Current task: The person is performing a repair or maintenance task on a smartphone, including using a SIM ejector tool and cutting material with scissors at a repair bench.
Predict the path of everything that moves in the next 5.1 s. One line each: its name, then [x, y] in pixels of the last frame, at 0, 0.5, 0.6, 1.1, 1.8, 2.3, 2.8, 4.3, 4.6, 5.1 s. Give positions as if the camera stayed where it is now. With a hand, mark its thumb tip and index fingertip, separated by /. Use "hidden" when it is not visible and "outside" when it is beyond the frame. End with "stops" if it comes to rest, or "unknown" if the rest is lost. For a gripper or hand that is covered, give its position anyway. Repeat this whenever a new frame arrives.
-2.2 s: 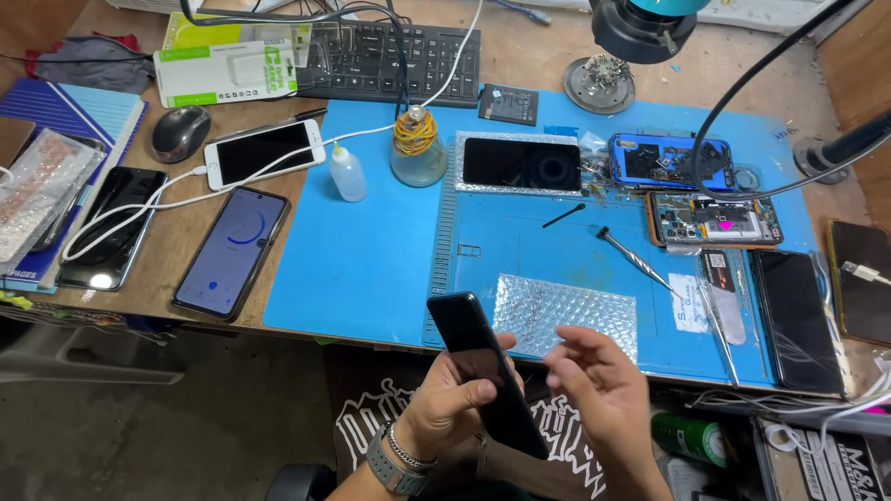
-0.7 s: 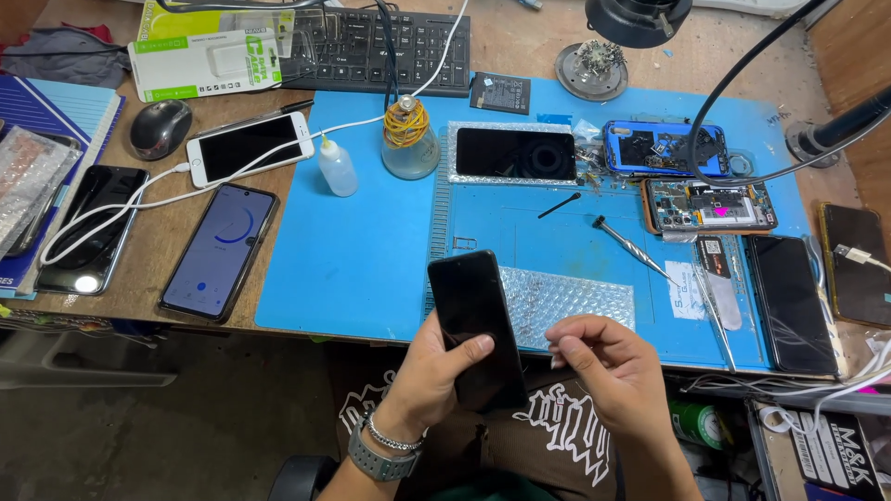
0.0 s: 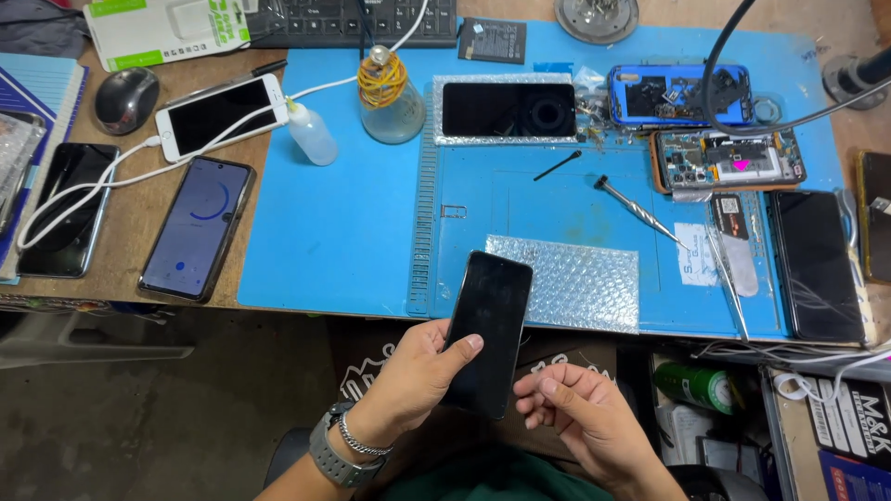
black-screened smartphone with silver-blue back: [486, 334] [485, 337] [485, 336] [488, 334] [487, 335] [486, 335] [486, 334] [489, 340] [489, 339] [489, 356]
left hand: [483, 340]/[491, 344] [483, 362]/[473, 370] [490, 372]/[484, 361] [500, 387]/[486, 348] [501, 391]/[481, 342] [499, 391]/[478, 341] [500, 394]/[478, 338] [498, 397]/[476, 347] [499, 381]/[491, 357] [508, 409]/[499, 385]
right hand: [541, 382]/[521, 388] [520, 400]/[517, 414] [518, 403]/[518, 415] [510, 404]/[510, 416] [508, 406]/[511, 417] [506, 407]/[509, 419] [506, 408]/[512, 418] [511, 408]/[518, 418] [511, 411]/[522, 416] [512, 442]/[530, 441]

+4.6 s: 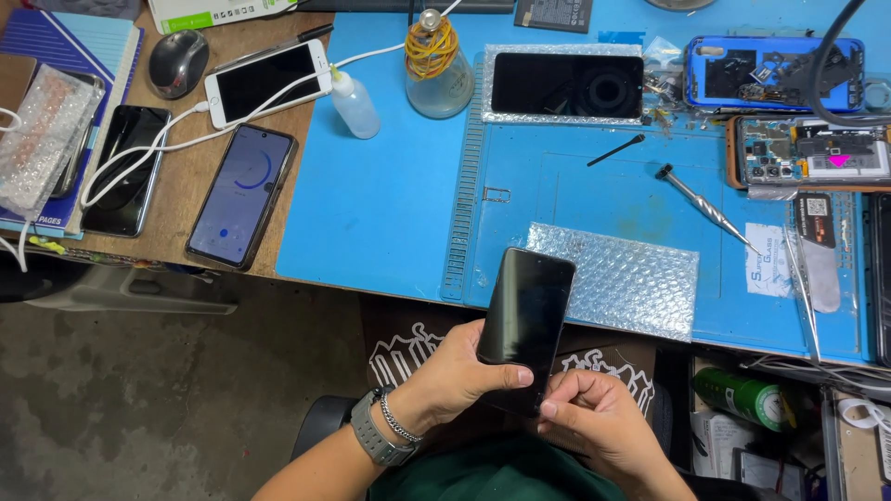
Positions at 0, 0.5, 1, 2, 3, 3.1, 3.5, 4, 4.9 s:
black-screened smartphone with silver-blue back: [525, 330] [524, 349] [516, 351] [477, 446] [440, 454] [433, 449] [473, 350] [598, 236] [616, 190]
left hand: [533, 376]/[526, 348] [541, 407]/[533, 380] [537, 413]/[537, 382] [470, 444]/[524, 444] [485, 442]/[519, 455] [457, 429]/[513, 445] [531, 402]/[526, 364] [476, 370]/[485, 353] [337, 283]/[337, 277]
right hand: [541, 405]/[553, 411] [542, 438]/[560, 439] [549, 438]/[559, 444] [574, 420]/[570, 422] [562, 446]/[545, 426] [561, 442]/[545, 415] [548, 420]/[534, 398] [587, 313]/[587, 274] [603, 256]/[605, 206]

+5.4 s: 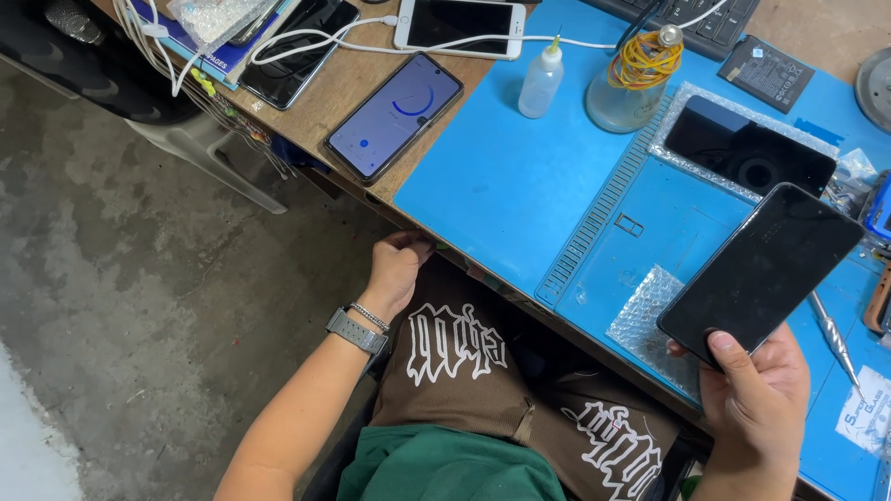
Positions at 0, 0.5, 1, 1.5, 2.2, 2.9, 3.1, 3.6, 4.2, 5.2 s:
black-screened smartphone with silver-blue back: [760, 277] [758, 279] [757, 281] [759, 283] [718, 290] [558, 388] [559, 387] [568, 383] [570, 367] [568, 366]
left hand: [429, 244]/[430, 237] [431, 247]/[431, 240] [426, 246]/[422, 250] [424, 244]/[425, 240] [506, 369]/[512, 346] [569, 423]/[603, 379] [574, 424]/[593, 394] [592, 412]/[604, 329] [586, 388]/[591, 339] [598, 396]/[590, 340]
right hand: [717, 332]/[735, 285] [719, 335]/[733, 288] [719, 336]/[733, 291] [719, 336]/[725, 296] [680, 348]/[689, 310] [609, 392]/[602, 376] [611, 378]/[609, 371] [638, 384]/[635, 387] [603, 408]/[601, 422] [590, 404]/[591, 419]

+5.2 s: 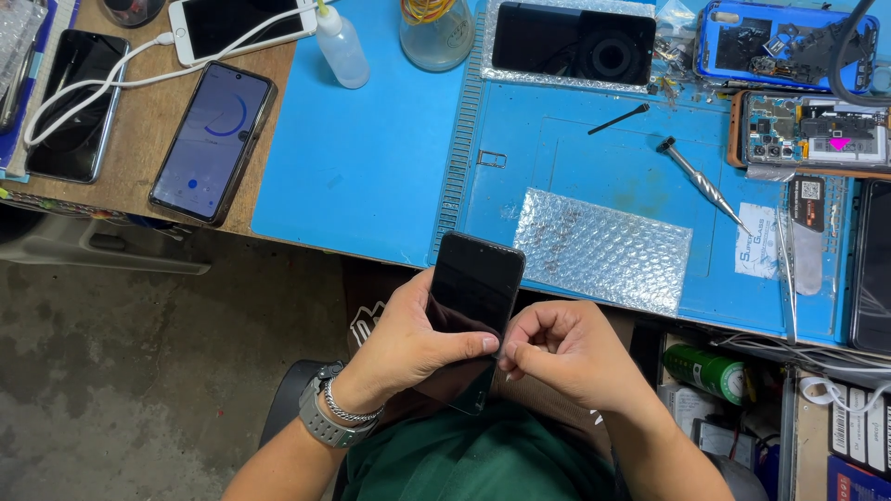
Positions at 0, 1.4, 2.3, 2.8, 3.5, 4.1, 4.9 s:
black-screened smartphone with silver-blue back: [469, 321] [483, 343] [451, 413] [434, 394] [595, 186] [588, 191] [585, 194]
left hand: [498, 341]/[484, 287] [503, 374]/[502, 323] [483, 417]/[506, 413] [477, 388]/[496, 377] [378, 268]/[389, 277] [318, 247]/[319, 239] [334, 247]/[328, 245]
right hand: [505, 347]/[509, 362] [514, 373]/[521, 390] [523, 406]/[518, 399] [504, 390]/[485, 361] [595, 232]/[588, 193] [590, 239]/[583, 204] [587, 241]/[581, 202]

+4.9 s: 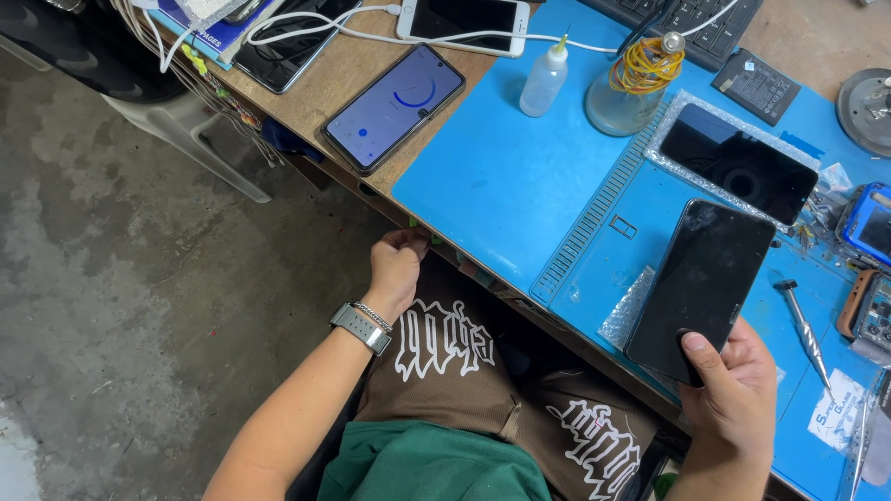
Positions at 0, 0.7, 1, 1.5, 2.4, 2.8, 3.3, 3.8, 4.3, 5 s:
black-screened smartphone with silver-blue back: [700, 292] [700, 295] [699, 296] [705, 301] [657, 380] [656, 381] [646, 374] [636, 353] [681, 353] [678, 358]
left hand: [429, 235]/[424, 231] [423, 236]/[422, 240] [426, 231]/[420, 249] [466, 310]/[468, 305] [681, 396]/[714, 350] [694, 404]/[715, 340] [675, 357]/[656, 380] [678, 348]/[654, 309] [773, 370]/[728, 334] [778, 376]/[729, 345]
right hand: [688, 335]/[689, 297] [690, 339]/[687, 304] [688, 337]/[686, 304] [690, 332]/[697, 318] [734, 367]/[720, 347] [730, 359]/[723, 358] [742, 416]/[726, 421] [754, 414]/[743, 425] [755, 367]/[752, 375] [750, 372]/[744, 378]

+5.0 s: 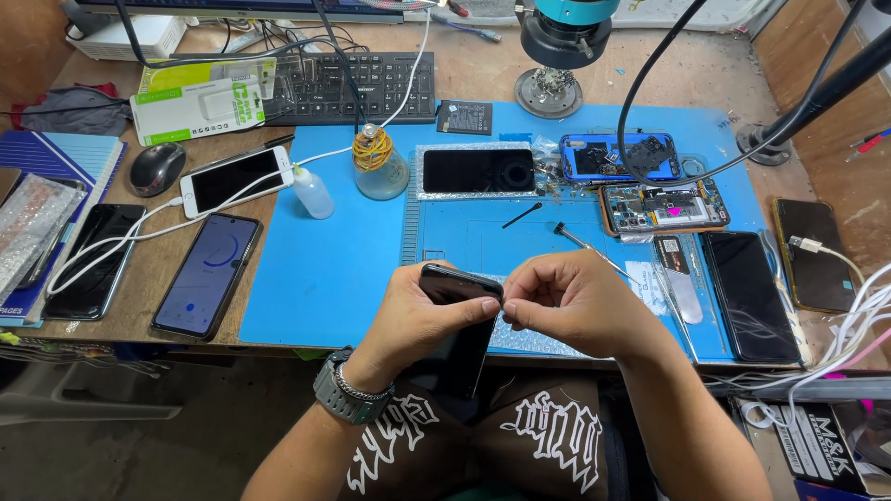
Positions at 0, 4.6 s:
black-screened smartphone with silver-blue back: [458, 330] [536, 386]
left hand: [508, 302]/[479, 301] [515, 363]/[534, 355]

